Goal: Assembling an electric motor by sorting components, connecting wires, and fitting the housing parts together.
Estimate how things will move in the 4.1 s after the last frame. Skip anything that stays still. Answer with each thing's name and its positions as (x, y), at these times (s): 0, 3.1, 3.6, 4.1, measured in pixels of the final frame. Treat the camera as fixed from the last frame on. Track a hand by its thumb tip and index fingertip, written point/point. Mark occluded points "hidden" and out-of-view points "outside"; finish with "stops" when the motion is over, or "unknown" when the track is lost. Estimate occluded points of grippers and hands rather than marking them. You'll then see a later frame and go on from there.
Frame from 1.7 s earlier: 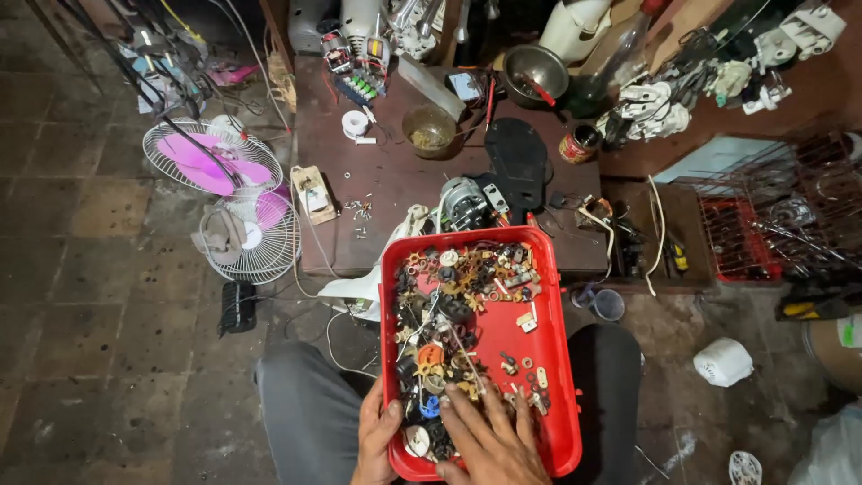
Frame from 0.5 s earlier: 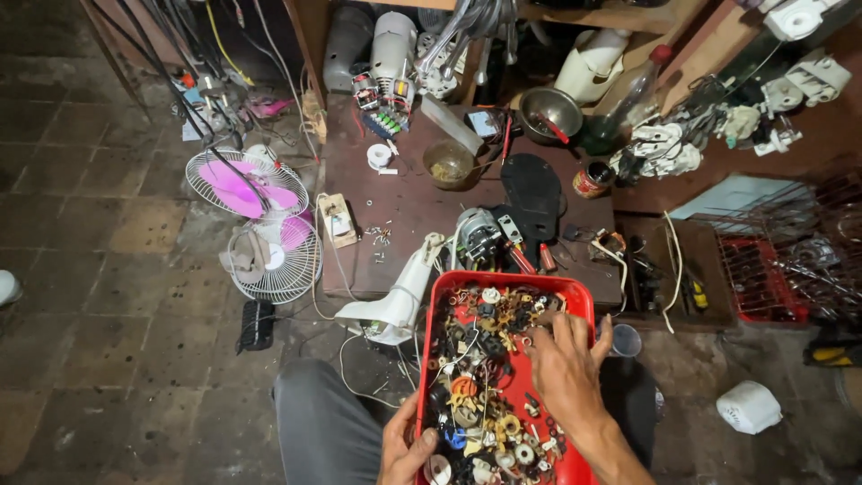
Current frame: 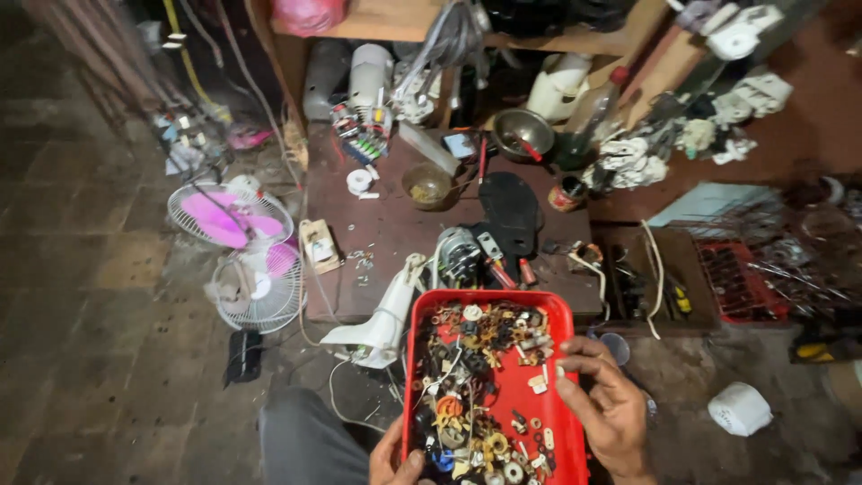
red plastic parts tray: (493, 393) (647, 278) stops
small white plastic piece: (560, 370) hidden hidden (377, 240)
right hand: (565, 378)/(560, 369) (651, 248)/(636, 250) (471, 276)/(472, 249) (428, 228)/(450, 210)

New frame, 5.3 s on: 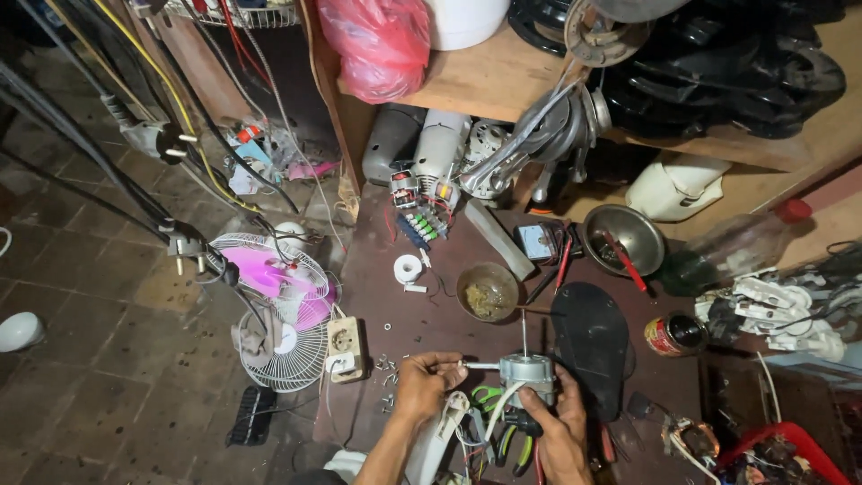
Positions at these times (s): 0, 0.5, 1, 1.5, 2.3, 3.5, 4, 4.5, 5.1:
silver electric fan motor: (527, 380) (524, 379) (524, 382) (515, 384) (492, 379) (509, 391) (510, 389) (512, 394) (510, 397)
thin wooden stick: (537, 311) (537, 311) (537, 311) (537, 311) (537, 311) (519, 299) (528, 304) (530, 337) (571, 322)
left hand: (467, 371)/(464, 360) (466, 379)/(465, 371) (484, 383)/(485, 371) (482, 378)/(483, 371) (510, 402)/(491, 373) (509, 425)/(489, 376) (506, 424)/(486, 373) (505, 429)/(489, 376) (504, 429)/(495, 375)
right hand: (527, 387)/(554, 363) (524, 392)/(552, 362) (528, 395)/(549, 361) (517, 393)/(535, 364) (534, 379)/(520, 369) (526, 303)/(526, 298) (565, 307)/(555, 307) (561, 326)/(554, 329) (613, 324)/(609, 319)

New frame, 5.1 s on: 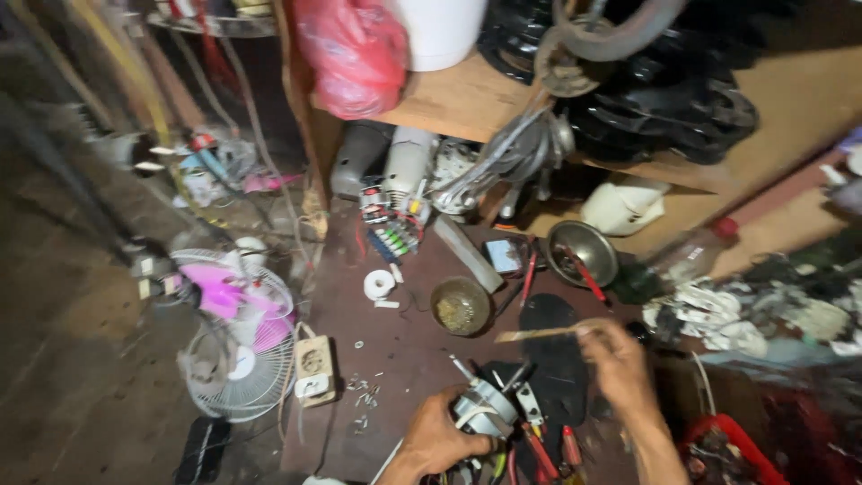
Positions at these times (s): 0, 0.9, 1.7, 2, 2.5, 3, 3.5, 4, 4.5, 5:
thin wooden stick: (539, 333) (667, 342) (680, 353) (576, 360) (511, 354) (513, 353) (515, 361) (518, 367) (671, 341) (674, 356)
left hand: (489, 442)/(475, 389) (502, 427)/(478, 389) (497, 438)/(484, 388) (494, 449)/(475, 391) (492, 455)/(478, 398) (492, 453)/(479, 394) (492, 454)/(482, 399) (491, 454)/(476, 395) (492, 449)/(477, 389) (502, 441)/(478, 387)
right hand: (582, 334)/(578, 330) (691, 347)/(684, 345) (722, 378)/(715, 372) (626, 369)/(622, 365) (553, 347)/(549, 351) (550, 342)/(545, 349) (549, 355)/(542, 357) (558, 354)/(552, 359) (690, 348)/(694, 343) (567, 388)/(576, 383)

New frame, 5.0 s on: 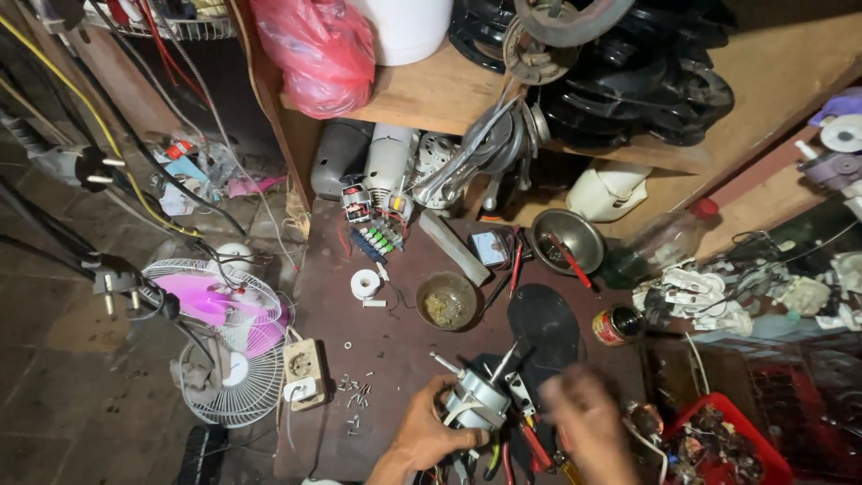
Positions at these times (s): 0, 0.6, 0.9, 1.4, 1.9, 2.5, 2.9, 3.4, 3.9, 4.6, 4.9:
silver electric fan motor: (475, 403) (494, 417) (500, 435) outside outside outside outside outside outside outside outside
white plastic fan stand: hidden (405, 478) outside outside outside outside outside outside outside outside outside
left hand: (487, 436)/(463, 382) outside/(410, 419) outside/(400, 442) outside outside outside outside outside outside outside outside
right hand: (550, 379)/(560, 372) (496, 415)/(493, 399) (506, 436)/(497, 414) outside/(534, 463) outside outside outside outside outside outside outside

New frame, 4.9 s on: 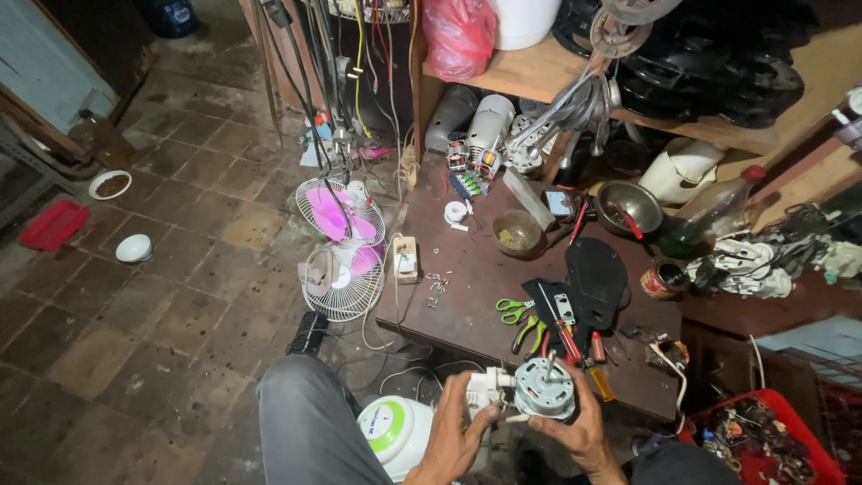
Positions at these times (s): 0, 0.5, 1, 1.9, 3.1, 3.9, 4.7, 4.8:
silver electric fan motor: (544, 389) (559, 390) (576, 395) (555, 350) (529, 362) (518, 361) (518, 350) (518, 350)
white plastic fan stand: (438, 431) (437, 413) (457, 425) (514, 429) (505, 437) stops
left hand: (494, 404)/(476, 374) (511, 404)/(496, 381) (530, 415)/(522, 380) (516, 379)/(493, 355) (510, 391)/(495, 347) (495, 378)/(492, 349) stops
right hand: (534, 417)/(556, 362) (552, 418)/(572, 357) (565, 430)/(584, 356) (542, 365)/(557, 306) (496, 348)/(556, 328) (486, 354)/(506, 349) (489, 354)/(541, 307) (487, 352)/(538, 310)

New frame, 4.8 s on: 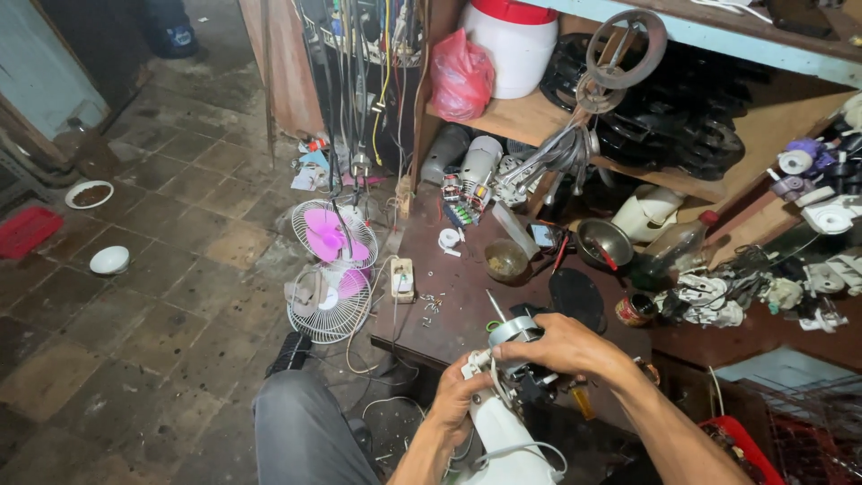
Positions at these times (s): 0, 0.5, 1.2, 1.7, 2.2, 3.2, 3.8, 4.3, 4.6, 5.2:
silver electric fan motor: (520, 352) (516, 353) (524, 357) (521, 355) (517, 356) (548, 344) (532, 323) (534, 349) (534, 375) (526, 388)
white plastic fan stand: (502, 435) (501, 432) (507, 433) (506, 434) (498, 436) (509, 428) (525, 412) (522, 434) (525, 450) (521, 462)
left hand: (500, 378)/(494, 355) (496, 391)/(498, 355) (503, 382)/(504, 354) (502, 379)/(498, 355) (498, 376)/(486, 352) (502, 369)/(499, 338) (504, 366)/(471, 327) (530, 420)/(467, 353) (519, 452)/(477, 379) (507, 464)/(488, 396)
right hand: (496, 350)/(535, 319) (483, 343)/(532, 358) (494, 336)/(540, 366) (492, 330)/(532, 361) (489, 329)/(539, 363) (542, 355)/(536, 309) (539, 317)/(523, 287) (549, 349)/(525, 309) (555, 382)/(532, 329) (563, 372)/(528, 337)

